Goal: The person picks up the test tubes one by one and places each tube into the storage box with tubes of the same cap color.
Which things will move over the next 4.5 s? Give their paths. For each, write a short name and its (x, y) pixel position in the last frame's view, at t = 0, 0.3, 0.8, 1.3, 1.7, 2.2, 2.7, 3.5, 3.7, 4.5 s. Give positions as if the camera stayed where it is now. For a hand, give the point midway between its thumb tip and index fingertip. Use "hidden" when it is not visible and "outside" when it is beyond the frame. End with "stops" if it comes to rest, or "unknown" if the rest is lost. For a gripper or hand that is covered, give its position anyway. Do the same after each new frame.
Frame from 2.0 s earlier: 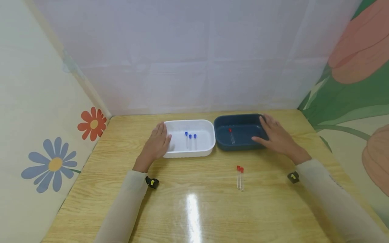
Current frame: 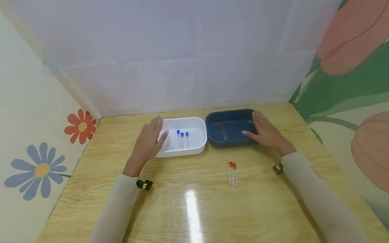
left hand: (158, 125) (171, 130) (197, 153) (212, 166) (218, 170) (221, 172) (224, 174) stops

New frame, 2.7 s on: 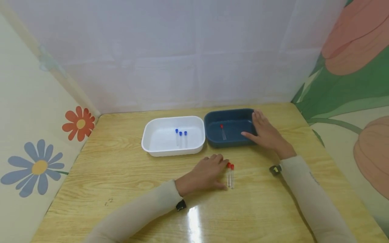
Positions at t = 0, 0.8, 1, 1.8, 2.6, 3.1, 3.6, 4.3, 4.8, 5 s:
clear test tube with red cap: (229, 175) (229, 175) (229, 175) (228, 174) (226, 173) (226, 170) (225, 164) (227, 155) (228, 147) (227, 143)
left hand: (221, 175) (223, 175) (223, 174) (222, 174) (220, 173) (220, 171) (219, 163) (220, 155) (221, 146) (221, 143)

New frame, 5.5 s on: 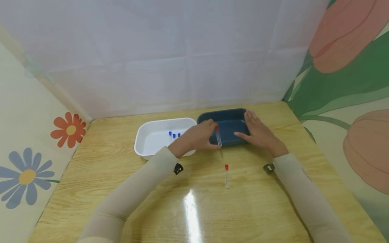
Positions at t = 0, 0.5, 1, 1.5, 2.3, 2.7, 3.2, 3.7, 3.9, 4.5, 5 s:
left hand: (212, 136) (213, 133) (213, 129) (214, 131) (213, 134) (213, 131) (215, 129) (217, 134) (217, 134) (216, 139) (219, 143)

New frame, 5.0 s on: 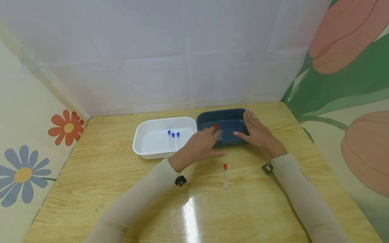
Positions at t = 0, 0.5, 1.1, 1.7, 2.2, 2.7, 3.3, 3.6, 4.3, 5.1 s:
clear test tube with red cap: (226, 176) (226, 176) (226, 176) (226, 176) (226, 176) (226, 176) (226, 174) (227, 170) (225, 163) (223, 146)
left hand: (218, 143) (219, 150) (219, 164) (218, 175) (218, 178) (219, 178) (219, 175) (220, 171) (218, 163) (217, 146)

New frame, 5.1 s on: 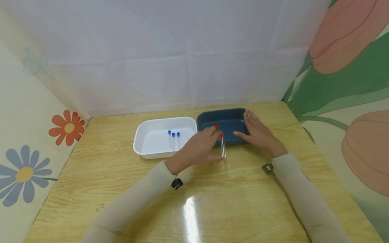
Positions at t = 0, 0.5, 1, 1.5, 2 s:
clear test tube with red cap: (223, 146) (222, 136) (221, 131) (221, 128) (222, 128)
left hand: (217, 146) (217, 137) (215, 131) stops

